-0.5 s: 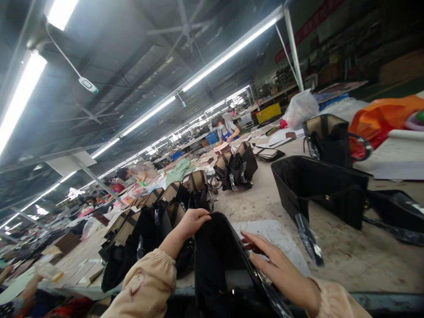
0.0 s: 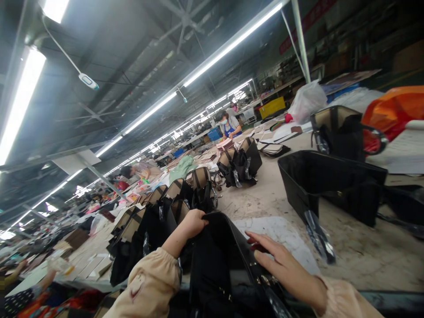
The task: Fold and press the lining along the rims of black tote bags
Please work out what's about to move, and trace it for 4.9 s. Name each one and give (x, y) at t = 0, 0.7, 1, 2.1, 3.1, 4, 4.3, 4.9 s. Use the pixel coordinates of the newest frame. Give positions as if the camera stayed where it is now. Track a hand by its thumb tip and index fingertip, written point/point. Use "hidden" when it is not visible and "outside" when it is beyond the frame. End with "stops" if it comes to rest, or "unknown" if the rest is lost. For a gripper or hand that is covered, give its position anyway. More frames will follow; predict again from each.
black tote bag with plastic-wrapped handles: (225, 269) (232, 274) (234, 275) (232, 271) (223, 260) (220, 259) (223, 257) (224, 257)
left hand: (207, 223)/(207, 225) (207, 216)/(212, 216) (207, 216)/(211, 215) (218, 213)/(216, 215) (190, 238)/(201, 233) (195, 241)/(201, 238) stops
right hand: (256, 251)/(246, 233) (262, 255)/(249, 234) (262, 254)/(250, 234) (261, 249)/(250, 233) (245, 236)/(238, 218) (202, 217)/(207, 219) (205, 219)/(207, 217) (204, 216)/(211, 218)

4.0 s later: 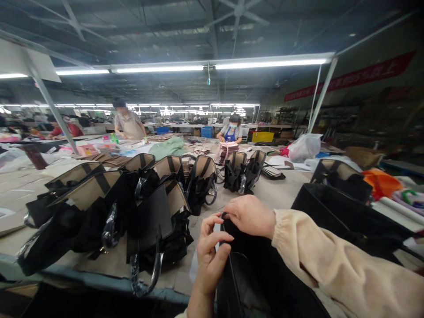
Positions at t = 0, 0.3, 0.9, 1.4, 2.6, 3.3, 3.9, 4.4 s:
black tote bag with plastic-wrapped handles: (258, 278) (263, 276) (264, 277) (266, 276) (264, 273) (262, 270) (266, 283) (267, 283)
right hand: (227, 214)/(228, 218) (232, 218)/(228, 215) (231, 213)/(234, 218) (234, 217)/(225, 210) (228, 214)/(233, 219) (242, 215)/(249, 220) (228, 212)/(232, 217) (254, 215)/(261, 222)

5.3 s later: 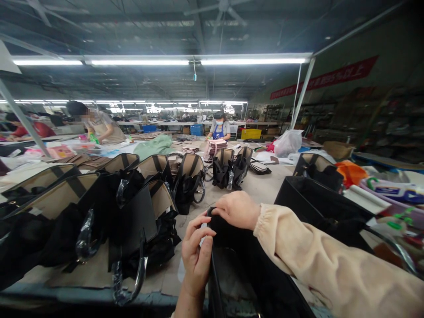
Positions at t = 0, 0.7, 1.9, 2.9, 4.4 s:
right hand: (213, 210)/(221, 214) (234, 212)/(242, 216) (218, 210)/(213, 213) (215, 213)/(214, 215) (217, 220)/(209, 207)

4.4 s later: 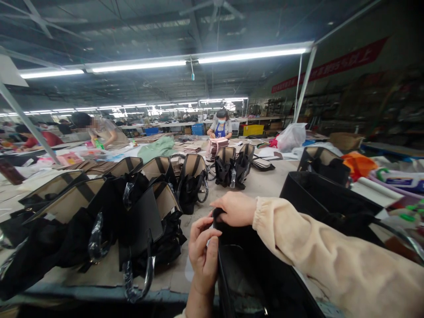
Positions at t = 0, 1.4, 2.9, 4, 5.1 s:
black tote bag with plastic-wrapped handles: (257, 269) (271, 304) (274, 308) (260, 273) (253, 282)
left hand: (214, 239)/(222, 234) (222, 212)/(218, 218) (221, 241)/(215, 258) (214, 240)/(211, 254) (212, 241)/(212, 259)
right hand: (220, 219)/(212, 206) (322, 285)/(304, 260) outside/(302, 276) (262, 215)/(257, 217) (225, 210)/(227, 209)

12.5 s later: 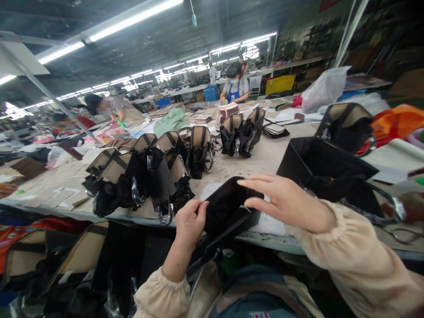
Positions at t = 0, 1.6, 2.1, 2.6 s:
black tote bag with plastic-wrapped handles: (222, 219) (229, 217) (230, 197) (236, 208)
left hand: (206, 203)/(207, 207) (208, 261)/(205, 265) unknown
right hand: (244, 203)/(236, 186) (233, 235)/(224, 223) (289, 213)/(270, 196) (272, 211)/(254, 196)

